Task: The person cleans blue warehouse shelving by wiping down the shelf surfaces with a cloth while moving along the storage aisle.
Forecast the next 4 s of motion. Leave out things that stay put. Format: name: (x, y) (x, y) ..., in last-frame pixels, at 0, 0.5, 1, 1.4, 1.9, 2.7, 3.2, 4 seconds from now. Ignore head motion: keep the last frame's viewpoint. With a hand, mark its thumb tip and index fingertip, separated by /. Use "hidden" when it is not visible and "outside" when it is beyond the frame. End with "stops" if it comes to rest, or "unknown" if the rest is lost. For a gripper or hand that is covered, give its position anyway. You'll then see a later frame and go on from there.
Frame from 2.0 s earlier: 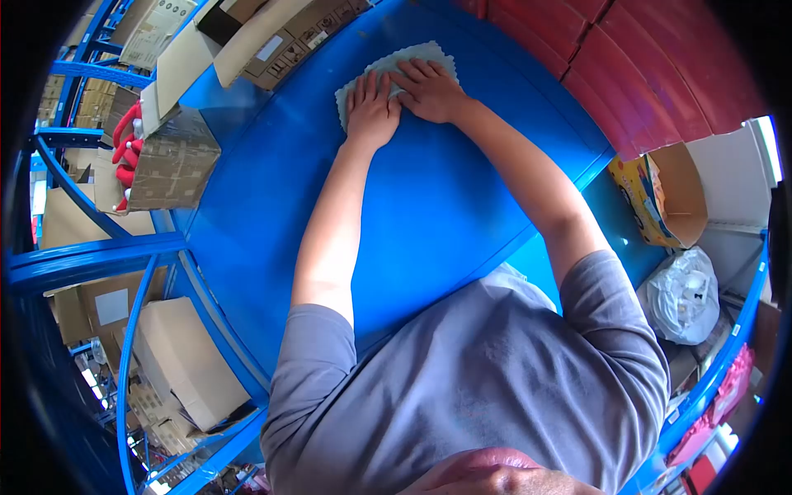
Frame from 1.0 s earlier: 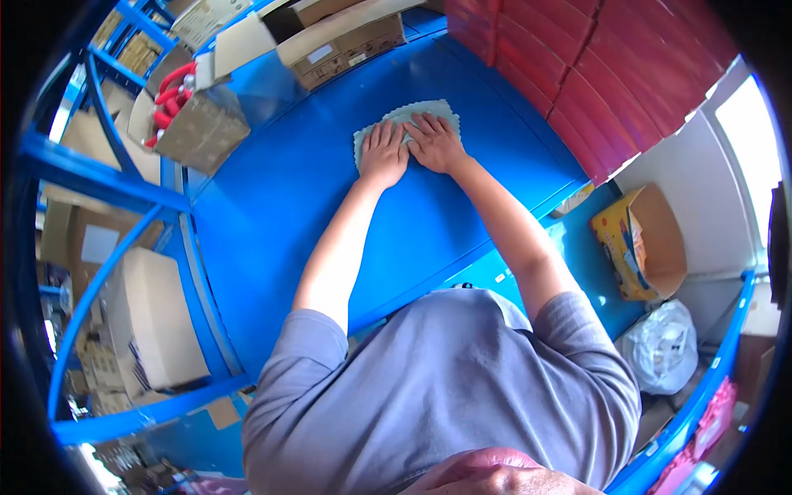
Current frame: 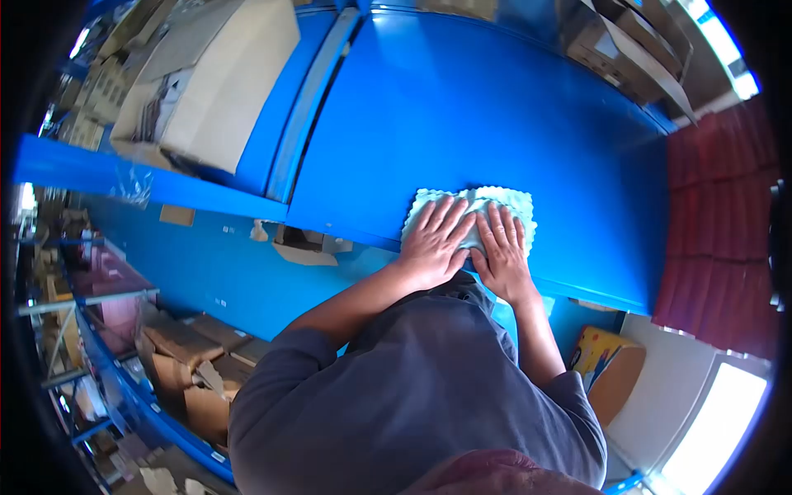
light green cleaning cloth: (473, 219) (387, 132) (377, 155) (348, 202) (304, 257) (161, 333) (153, 367) (150, 428)
left hand: (467, 252)/(472, 214) (394, 152)/(377, 127) (388, 172)/(367, 152) (354, 223)/(334, 201) (300, 279)/(298, 270) (162, 342)/(159, 336) (156, 375)/(152, 371) (153, 425)/(153, 429)

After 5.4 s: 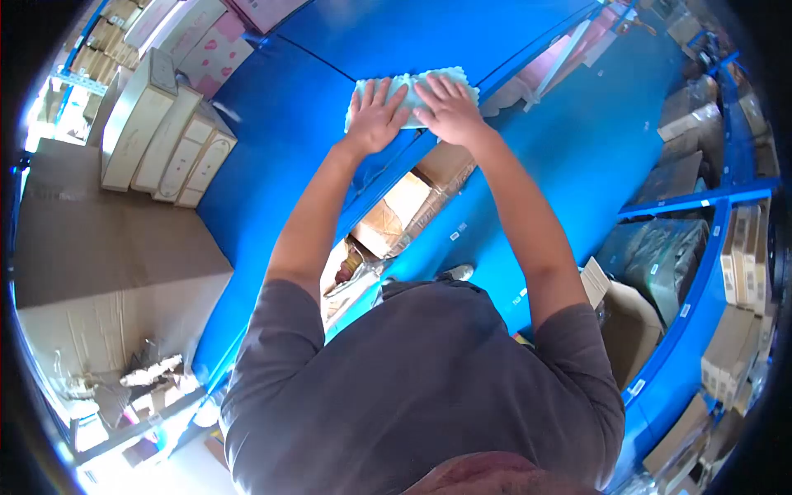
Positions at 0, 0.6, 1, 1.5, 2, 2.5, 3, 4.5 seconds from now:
light green cleaning cloth: (411, 98) (455, 78) (488, 50) (528, 14) (546, 1) outside outside outside
left hand: (403, 110)/(400, 84) (453, 90)/(448, 68) (489, 61)/(483, 43) (529, 18)/(525, 8) (545, 2)/outside outside outside (480, 8)/outside
right hand: (416, 110)/(418, 84) (461, 90)/(466, 66) (491, 63)/(499, 44) (530, 23)/(537, 12) (551, 4)/(556, 0) outside outside (483, 4)/outside

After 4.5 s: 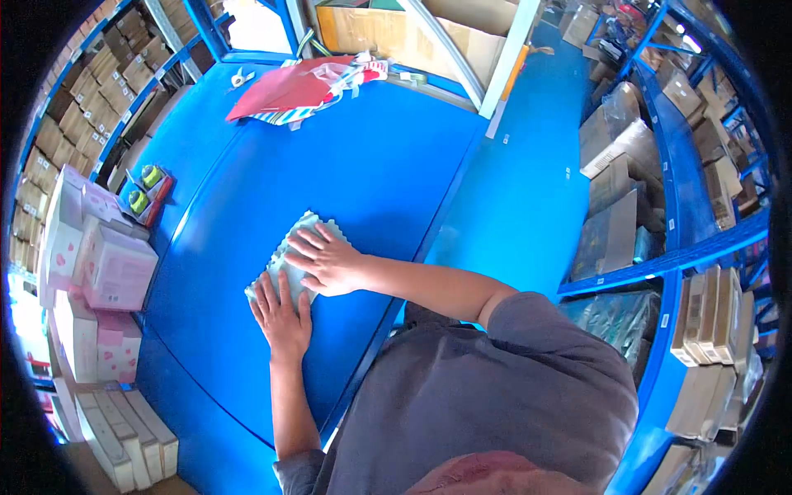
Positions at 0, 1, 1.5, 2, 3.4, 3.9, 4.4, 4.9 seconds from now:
light green cleaning cloth: (292, 262) (275, 299) (263, 286) (308, 324) (249, 277) (276, 324) (290, 341) (216, 319)
left hand: (303, 295)/(282, 273) (286, 327)/(263, 306) (275, 312)/(254, 294) (322, 361)/(297, 339) (261, 315)/(241, 298) (293, 350)/(269, 332) (302, 362)/(280, 341) (224, 334)/(205, 319)
right hand: (307, 278)/(290, 253) (290, 298)/(267, 282) (276, 287)/(260, 267) (321, 330)/(298, 311) (259, 289)/(242, 273) (294, 320)/(270, 303) (310, 342)/(283, 325) (229, 321)/(210, 306)

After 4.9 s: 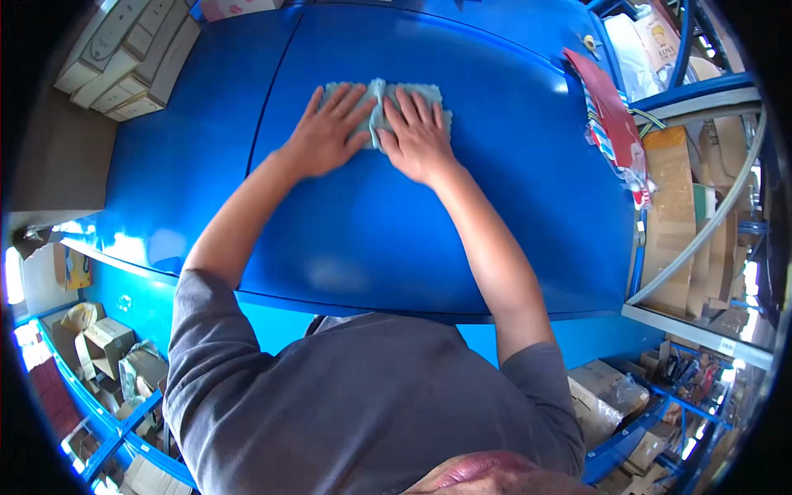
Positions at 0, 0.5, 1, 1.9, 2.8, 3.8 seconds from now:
light green cleaning cloth: (377, 114) (344, 88) (292, 212) (462, 261) (538, 109) (528, 252)
left hand: (365, 134)/(372, 99) (327, 109)/(330, 76) (286, 251)/(276, 213) (442, 282)/(460, 247) (528, 118)/(536, 96) (497, 275)/(519, 243)
right hand: (381, 132)/(387, 99) (354, 97)/(362, 68) (305, 220)/(296, 181) (456, 286)/(468, 254) (538, 126)/(545, 107) (518, 268)/(539, 246)

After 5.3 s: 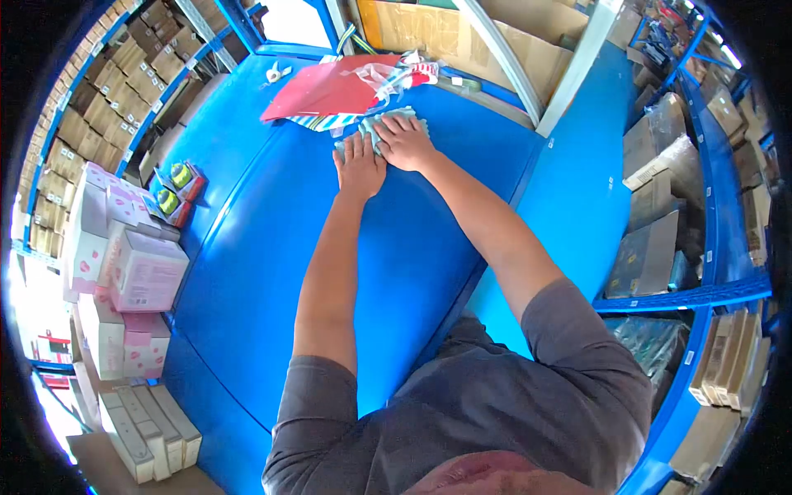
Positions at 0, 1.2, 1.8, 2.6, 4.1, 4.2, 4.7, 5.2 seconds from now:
light green cleaning cloth: (375, 134) (316, 349) (245, 302) (240, 273) (295, 309) (286, 292) (254, 226) (258, 231)
left hand: (380, 154)/(367, 135) (329, 377)/(301, 356) (261, 322)/(238, 308) (251, 289)/(231, 279) (310, 330)/(286, 310) (299, 309)/(277, 290) (263, 242)/(245, 227) (269, 248)/(248, 235)
right hand: (381, 141)/(377, 122) (337, 356)/(314, 331) (256, 308)/(239, 294) (249, 271)/(239, 254) (315, 317)/(295, 301) (304, 297)/(285, 281) (264, 232)/(250, 219) (269, 235)/(259, 218)

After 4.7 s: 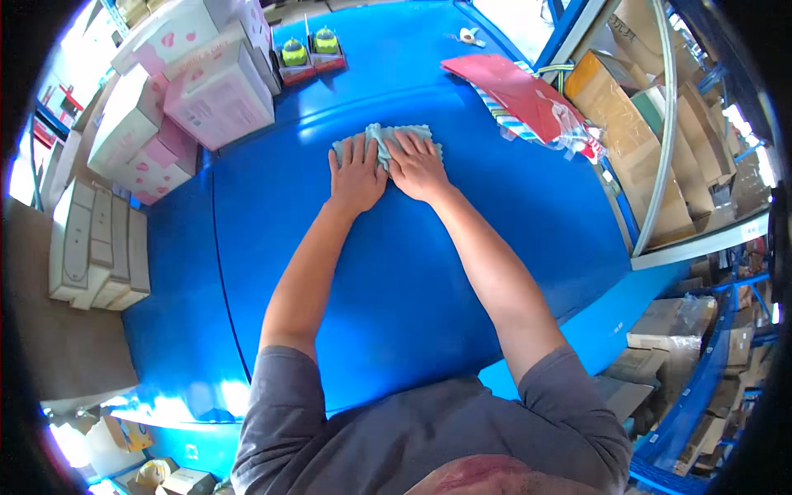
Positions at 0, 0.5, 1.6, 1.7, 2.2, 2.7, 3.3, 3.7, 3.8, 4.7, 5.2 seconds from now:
light green cleaning cloth: (384, 147) (387, 156) (411, 329) (412, 330) (403, 270) (388, 167) (392, 181) (396, 205) (397, 212) (423, 326) (428, 336)
left hand: (379, 168)/(372, 140) (383, 178)/(372, 150) (398, 364)/(392, 327) unknown
right hand: (391, 161)/(386, 138) (395, 168)/(397, 144) (425, 343)/(423, 311) (427, 347)/(425, 316) (412, 293)/(407, 263) (399, 182)/(397, 157) (402, 192)/(400, 167) (407, 217)/(406, 189) (407, 223)/(408, 195) (438, 338)/(438, 307) (441, 351)/(439, 321)

